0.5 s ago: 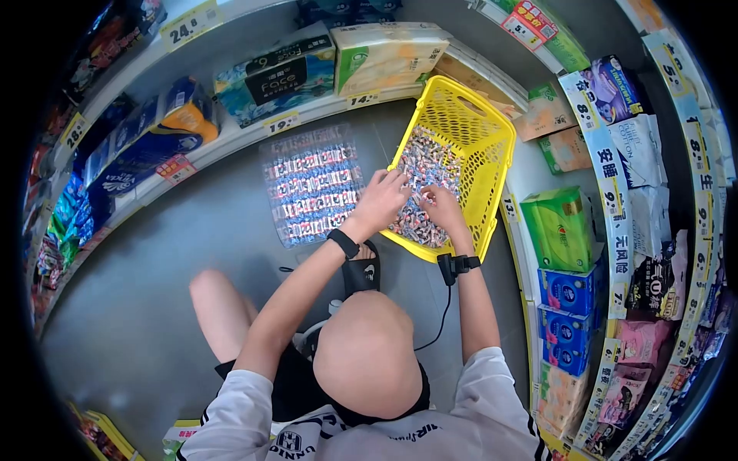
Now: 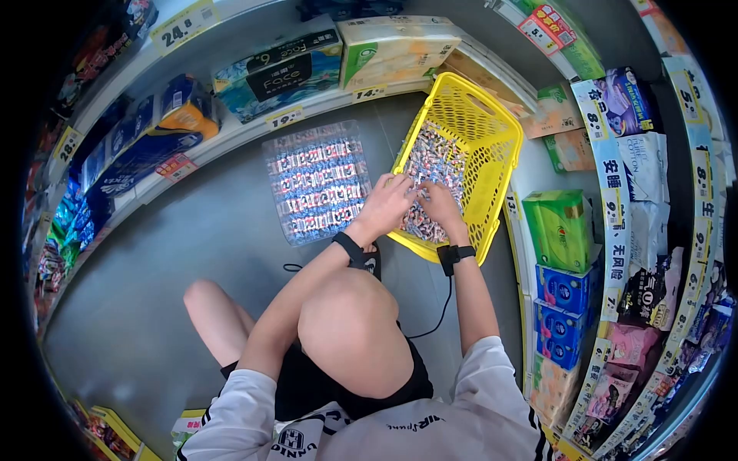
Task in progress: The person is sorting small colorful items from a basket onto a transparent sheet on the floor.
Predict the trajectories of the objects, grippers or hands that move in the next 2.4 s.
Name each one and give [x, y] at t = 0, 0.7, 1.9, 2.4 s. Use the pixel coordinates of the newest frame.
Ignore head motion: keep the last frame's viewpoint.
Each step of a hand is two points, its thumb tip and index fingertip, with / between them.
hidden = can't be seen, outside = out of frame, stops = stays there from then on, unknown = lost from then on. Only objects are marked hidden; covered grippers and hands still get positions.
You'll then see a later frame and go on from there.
small wrapped candies: [415, 187] [418, 183] [302, 186] [285, 195]
left hand: [403, 202]/[410, 193] [402, 202]/[414, 191] [300, 198]/[302, 184] [281, 209]/[286, 190]
right hand: [420, 196]/[421, 184] [421, 191]/[423, 179] [389, 178]/[387, 157] [377, 192]/[381, 173]

